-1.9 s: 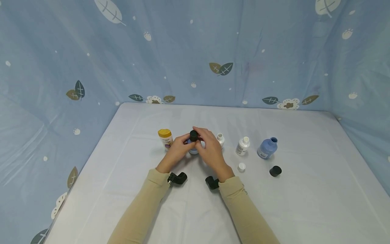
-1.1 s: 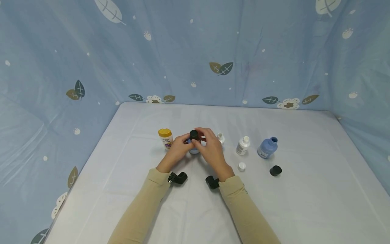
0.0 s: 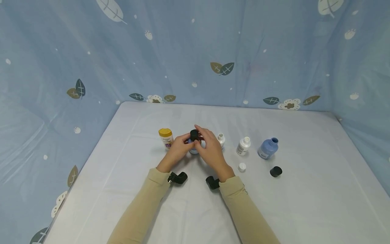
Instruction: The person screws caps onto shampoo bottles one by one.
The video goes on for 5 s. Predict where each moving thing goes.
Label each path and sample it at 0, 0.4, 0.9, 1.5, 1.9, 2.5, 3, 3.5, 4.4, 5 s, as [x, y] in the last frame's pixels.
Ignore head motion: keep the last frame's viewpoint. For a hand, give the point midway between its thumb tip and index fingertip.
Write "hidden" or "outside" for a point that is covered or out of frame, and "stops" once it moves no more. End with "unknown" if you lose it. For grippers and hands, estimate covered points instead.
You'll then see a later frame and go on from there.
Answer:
left hand: [197, 139] [197, 139] [197, 140] [197, 140] [198, 141] [197, 130] [196, 128] [208, 134] [217, 142] [213, 139]
right hand: [193, 133] [193, 134] [193, 135] [193, 136] [192, 135] [198, 129] [203, 135] [211, 141] [221, 159] [220, 165]

